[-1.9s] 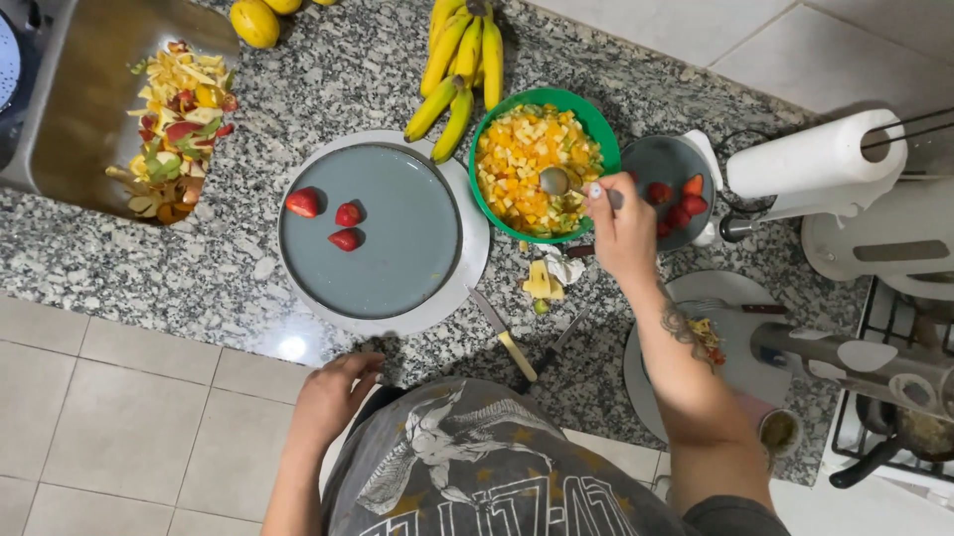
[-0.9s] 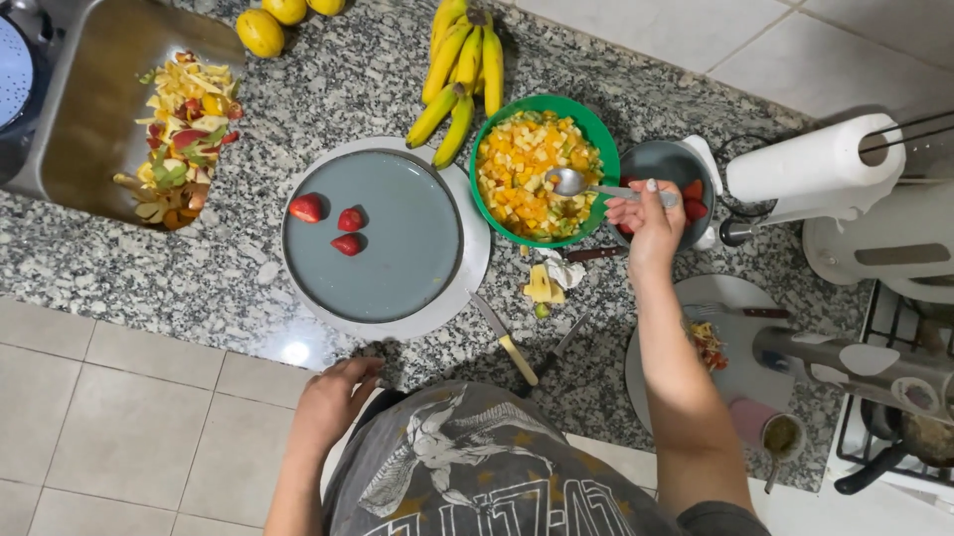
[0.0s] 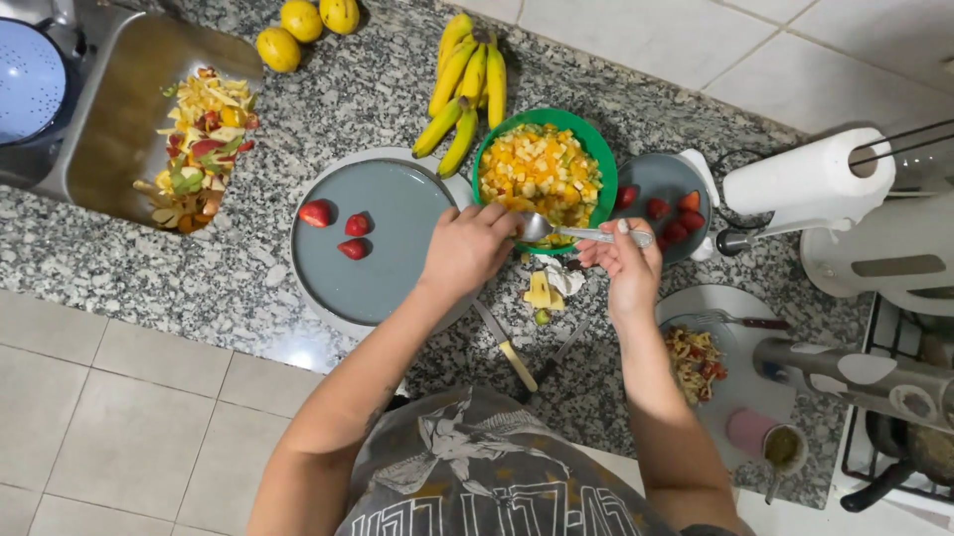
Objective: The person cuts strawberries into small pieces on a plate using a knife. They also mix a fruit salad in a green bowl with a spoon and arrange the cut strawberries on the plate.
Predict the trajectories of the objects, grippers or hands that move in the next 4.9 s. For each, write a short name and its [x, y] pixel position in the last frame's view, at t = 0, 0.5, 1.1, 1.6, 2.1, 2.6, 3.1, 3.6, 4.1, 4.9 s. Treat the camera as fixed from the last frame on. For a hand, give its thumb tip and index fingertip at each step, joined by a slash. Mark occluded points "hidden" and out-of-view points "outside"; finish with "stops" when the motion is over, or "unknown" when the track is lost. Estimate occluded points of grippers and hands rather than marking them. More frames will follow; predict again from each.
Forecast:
metal spoon: [575, 232] [575, 234] [576, 235] [579, 236] [583, 237] [601, 219] [598, 223] [592, 218] [446, 262] [432, 264]
left hand: [508, 249]/[515, 221] [511, 242]/[516, 230] [514, 247]/[520, 235] [514, 247]/[521, 228] [525, 248]/[536, 234] [528, 233]/[537, 216] outside [360, 290]/[358, 235] [299, 400]/[293, 371] [293, 394]/[295, 364]
right hand: [627, 224]/[608, 229] [622, 225]/[606, 229] [620, 224]/[603, 229] [621, 223]/[602, 230] [620, 223]/[601, 230] [633, 226]/[621, 227] [618, 254]/[612, 241] [608, 247]/[609, 239] [458, 290]/[456, 280] [446, 307]/[457, 286]

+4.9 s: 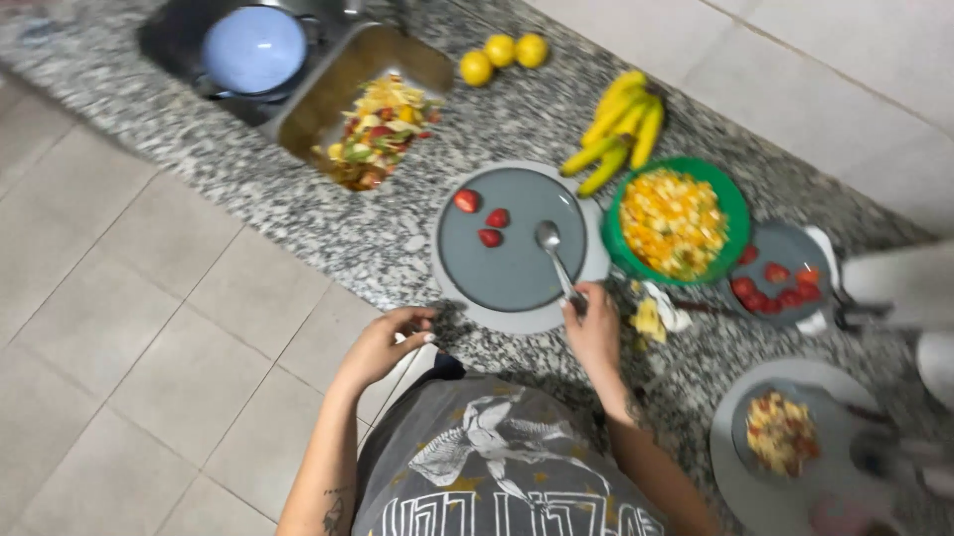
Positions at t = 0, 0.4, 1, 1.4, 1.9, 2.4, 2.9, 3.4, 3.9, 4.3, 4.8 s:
left hand: [433, 338]/[436, 315] [463, 310]/[470, 288] [434, 314]/[443, 297] [427, 313]/[438, 292] [464, 291]/[467, 236] [442, 314]/[449, 280] [466, 324]/[475, 288] [450, 335]/[453, 298] [507, 329]/[525, 303] [525, 344]/[540, 321] [637, 522]/[627, 482]
right hand: [569, 304]/[582, 288] [634, 314]/[649, 306] [682, 263]/[695, 265] [660, 296]/[686, 288] [567, 343]/[596, 307] [570, 355]/[592, 323] [590, 372]/[610, 342] [583, 359]/[594, 330] [607, 415]/[620, 392] outside outside

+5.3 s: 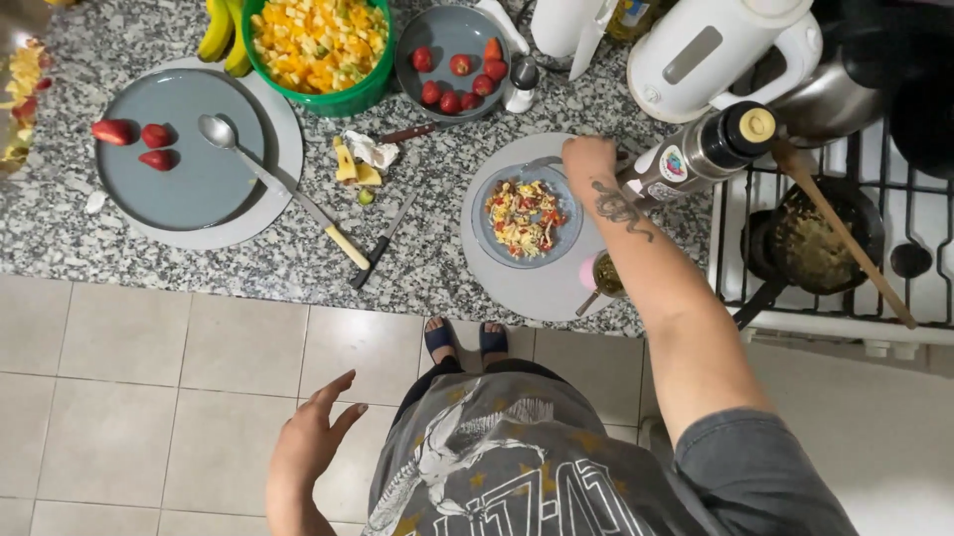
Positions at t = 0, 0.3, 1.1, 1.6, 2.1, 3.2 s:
fork with dark wooden handle: [555, 159] [565, 147] [564, 135] [564, 178] [576, 186] [571, 186]
left hand: [359, 403]/[353, 373] [345, 383]/[338, 350] [344, 368]/[341, 336] [349, 361]/[348, 328] [344, 363]/[341, 331] [343, 364]/[341, 332]
right hand: [584, 160]/[581, 157] [588, 158]/[586, 127] [587, 156]/[578, 132] [564, 168]/[576, 169] [578, 174]/[588, 175] [567, 180]/[579, 179]

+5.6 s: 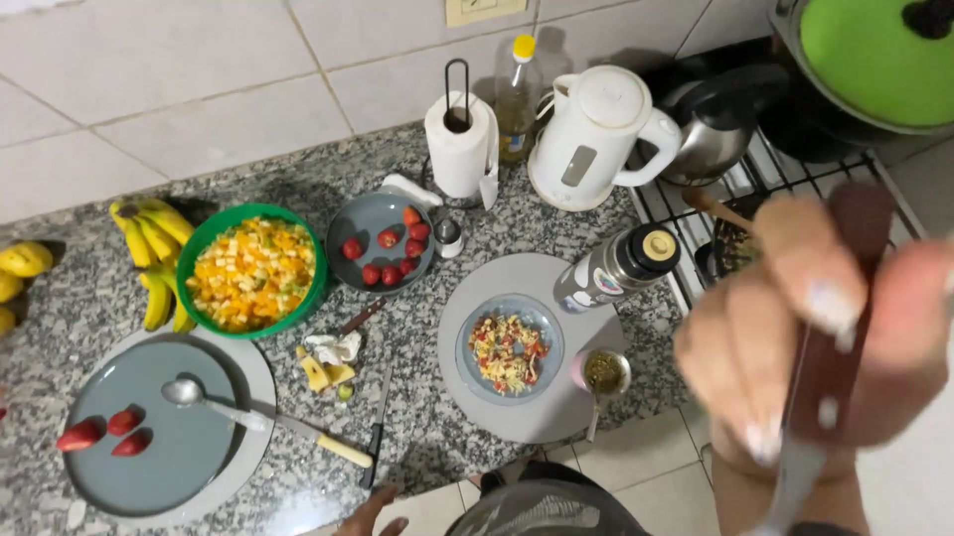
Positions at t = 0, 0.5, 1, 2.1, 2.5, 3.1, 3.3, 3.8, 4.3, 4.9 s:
fork with dark wooden handle: [812, 417] [536, 319] [536, 345] [567, 339] [535, 361] [544, 356] [547, 358] [537, 353] [515, 367] [555, 359]
left hand: [409, 508]/[399, 485] outside/[384, 503] [322, 518]/[269, 487] outside/[395, 517] outside/[407, 520] outside stops
right hand: [933, 269]/[829, 330] [541, 323]/[534, 311] [553, 337]/[551, 328] [581, 328]/[583, 326] [540, 356]/[545, 346] [554, 343]/[559, 342] [549, 351]/[552, 347] [536, 351]/[540, 346] [507, 371]/[512, 362] [562, 338]/[568, 339]

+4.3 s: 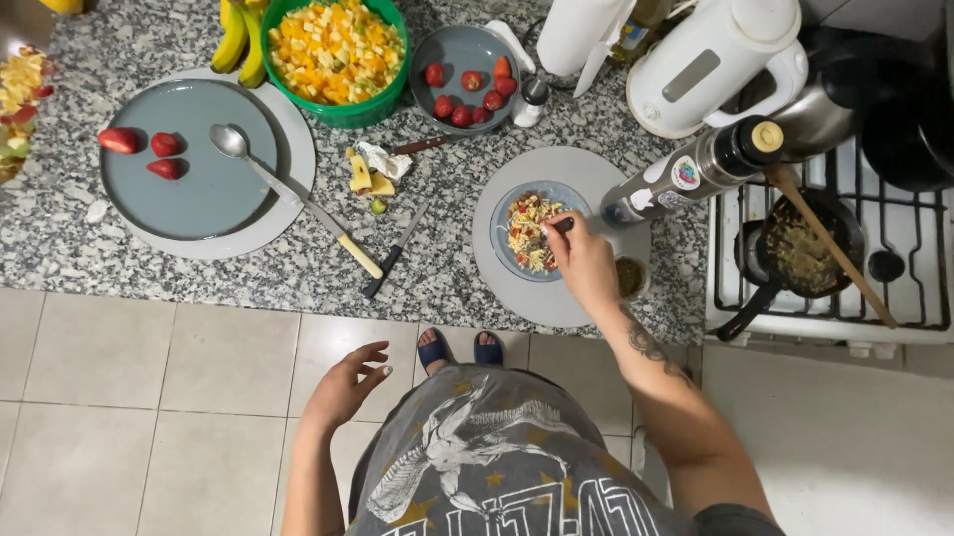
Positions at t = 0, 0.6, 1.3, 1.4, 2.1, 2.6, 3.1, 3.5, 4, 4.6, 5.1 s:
fork with dark wooden handle: [555, 229] [594, 237] [612, 239] [621, 243] [791, 253] [870, 276] [560, 169] [566, 174] [576, 177] stops
left hand: [391, 370]/[387, 347] [389, 369]/[385, 345] [392, 365]/[389, 342] [390, 363]/[391, 343] [414, 342]/[413, 328] [411, 340]/[408, 322] [398, 373]/[395, 349] [390, 403]/[385, 377] [399, 408]/[394, 385] [235, 355]/[237, 327] [146, 337]/[146, 315]
right hand: [546, 230]/[553, 225] [610, 217]/[613, 223] [647, 228]/[636, 228] [663, 234]/[647, 232] outside/[916, 140] outside [557, 124]/[578, 146] [550, 146]/[583, 134] [485, 331]/[475, 307] [313, 268]/[313, 248] [231, 237]/[244, 221]

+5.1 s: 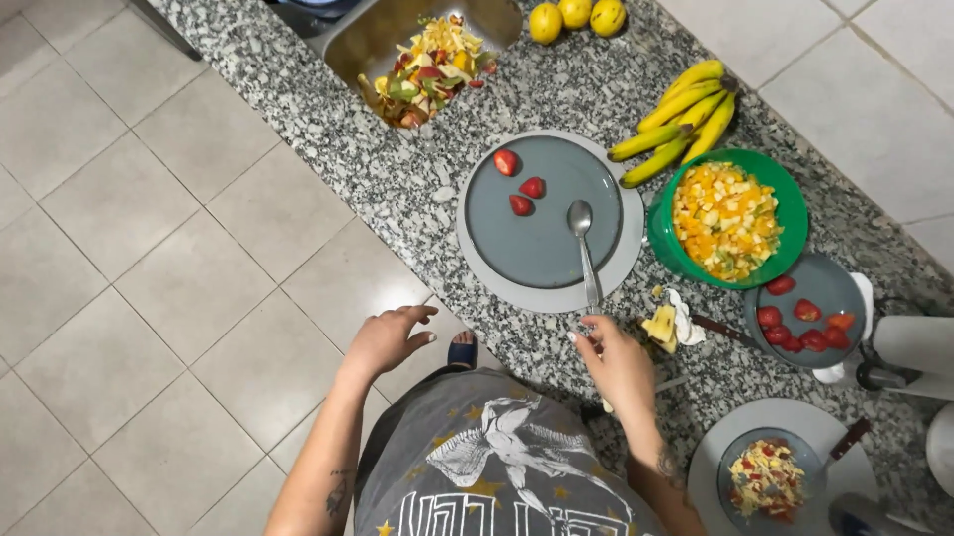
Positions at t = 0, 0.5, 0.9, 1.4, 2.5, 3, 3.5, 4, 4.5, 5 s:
knife with cream handle: [605, 399] [605, 399] [605, 399] [605, 357] [562, 277] [546, 261] stops
red strawberry: [520, 205] [520, 205] [520, 205] [520, 205] [528, 224] [527, 222] [525, 220] [525, 217] [527, 215] [520, 208]
left hand: [429, 338]/[432, 313] [428, 361]/[428, 338] [375, 294]/[338, 241] [498, 239]/[501, 218] [523, 241]/[527, 212] [523, 239]/[522, 211] [524, 237]/[520, 210] [519, 231]/[518, 208] [520, 231]/[518, 209] [516, 222]/[517, 202]
right hand: [574, 338]/[583, 325] [568, 338]/[574, 318] [577, 356]/[579, 335] [614, 353]/[622, 346] [570, 299]/[570, 275] [549, 278]/[548, 253] [539, 275]/[541, 245] [539, 278]/[541, 248] [537, 279]/[538, 251] [545, 284]/[544, 258]

